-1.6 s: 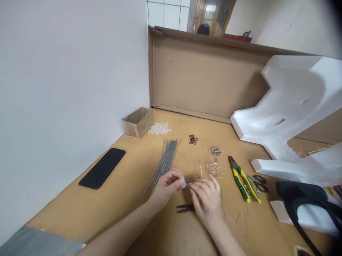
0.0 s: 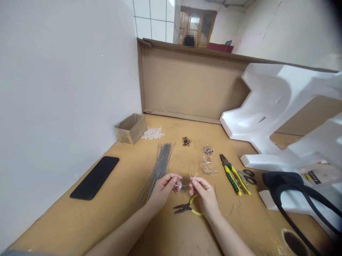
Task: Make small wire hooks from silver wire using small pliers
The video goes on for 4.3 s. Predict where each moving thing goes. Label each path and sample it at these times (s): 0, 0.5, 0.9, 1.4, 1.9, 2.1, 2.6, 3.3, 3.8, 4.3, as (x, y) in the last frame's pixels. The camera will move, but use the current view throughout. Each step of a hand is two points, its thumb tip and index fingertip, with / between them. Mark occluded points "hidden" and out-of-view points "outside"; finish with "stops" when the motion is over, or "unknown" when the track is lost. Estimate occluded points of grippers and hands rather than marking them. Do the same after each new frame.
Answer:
small yellow-handled needle-nose pliers: (189, 207) (189, 207) (189, 207) (189, 207) (189, 207) (190, 207) (194, 201) (191, 182) stops
silver wire with pale blue bead: (181, 185) (186, 186) (186, 187) (185, 187) (178, 183) (177, 184) (174, 185) (175, 182) stops
left hand: (177, 178)/(181, 180) (185, 188)/(186, 186) (185, 187)/(186, 187) (187, 189)/(186, 191) (178, 178)/(178, 183) (176, 177)/(177, 182) (172, 174)/(172, 178) stops
right hand: (193, 182)/(190, 180) (190, 186)/(188, 184) (190, 187)/(188, 185) (190, 187)/(187, 185) (195, 202)/(188, 192) (203, 215)/(189, 200) (202, 207)/(195, 200) (189, 186)/(189, 180) stops

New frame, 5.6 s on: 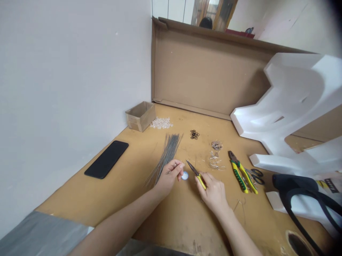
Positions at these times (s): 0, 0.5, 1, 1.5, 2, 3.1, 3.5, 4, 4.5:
silver wire with pale blue bead: (184, 173) (184, 172) (184, 172) (184, 173) (184, 172) (190, 180) (191, 179) (193, 180) (191, 178)
left hand: (183, 164)/(183, 168) (182, 166)/(182, 169) (182, 166)/(182, 169) (182, 167)/(182, 170) (183, 168)/(182, 170) (190, 178)/(189, 181) stops

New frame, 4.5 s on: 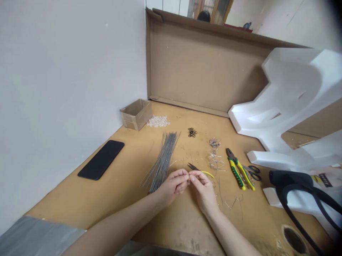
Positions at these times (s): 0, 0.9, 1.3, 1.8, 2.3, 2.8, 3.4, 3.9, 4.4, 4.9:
small yellow-handled needle-nose pliers: (199, 171) (199, 171) (199, 171) (199, 171) (199, 171) (199, 171) (199, 171) (199, 174) (198, 175) (192, 177)
silver wire with pale blue bead: (189, 177) (192, 181) (192, 180) (191, 179) (191, 178) (190, 179) (188, 176) (185, 174) (182, 172) (181, 170)
left hand: (189, 176)/(188, 181) (190, 180)/(190, 182) (190, 179)/(189, 183) (191, 178)/(188, 182) (190, 177)/(187, 180) (191, 178)/(187, 181) (189, 174)/(185, 178) (186, 174)/(180, 177) (182, 168)/(176, 172) (182, 168)/(178, 172)
right hand: (192, 177)/(191, 175) (195, 183)/(194, 181) (197, 181)/(195, 181) (196, 182)/(193, 184) (195, 178)/(194, 180) (195, 180)/(193, 181) (202, 181)/(199, 176) (206, 182)/(203, 170) (200, 179)/(198, 174) (196, 182)/(194, 176)

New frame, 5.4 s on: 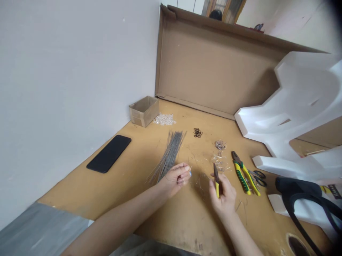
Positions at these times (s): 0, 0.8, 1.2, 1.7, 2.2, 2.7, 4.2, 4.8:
small yellow-handled needle-nose pliers: (217, 181) (200, 179) (206, 180) (209, 177) (201, 183) (203, 183) (204, 183) (203, 186)
right hand: (207, 183)/(206, 177) (202, 185)/(200, 178) (202, 184)/(200, 177) (203, 182)/(201, 175) (203, 188)/(199, 178) (205, 191)/(199, 184) (208, 190)/(203, 179) (203, 197)/(195, 190)

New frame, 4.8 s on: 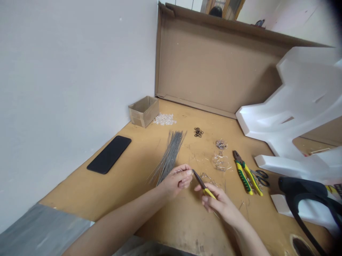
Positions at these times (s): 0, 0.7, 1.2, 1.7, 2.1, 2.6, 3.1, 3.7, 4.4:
right hand: (204, 198)/(196, 191) (207, 195)/(203, 183) (204, 194)/(198, 188) (206, 191)/(203, 181) (206, 194)/(201, 186) (205, 190)/(201, 180) (208, 188)/(204, 178) (209, 191)/(203, 179) (209, 191)/(204, 181)

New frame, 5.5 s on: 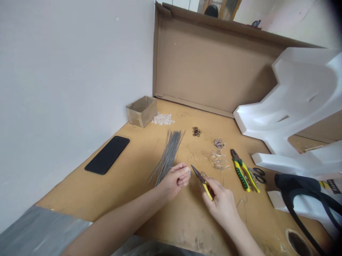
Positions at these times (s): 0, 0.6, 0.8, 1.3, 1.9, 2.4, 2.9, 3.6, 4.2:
small yellow-handled needle-nose pliers: (204, 182) (204, 182) (203, 182) (204, 203) (200, 195) (193, 196) stops
silver wire with pale blue bead: (189, 171) (189, 171) (188, 170) (184, 170) (182, 168) (181, 168) (180, 169) (184, 170) (189, 173)
left hand: (190, 168)/(185, 172) (190, 171)/(183, 175) (188, 169)/(182, 173) (182, 160)/(177, 164) (181, 157)/(177, 160) (180, 157)/(176, 160) (180, 157)/(175, 161) (184, 161)/(181, 165) (191, 167)/(187, 172)
right hand: (206, 190)/(200, 180) (206, 189)/(200, 180) (205, 187)/(200, 179) (207, 212)/(204, 200) (202, 200)/(201, 191) (195, 188)/(195, 188) (189, 171)/(189, 174) (193, 167)/(191, 168) (195, 167)/(192, 168)

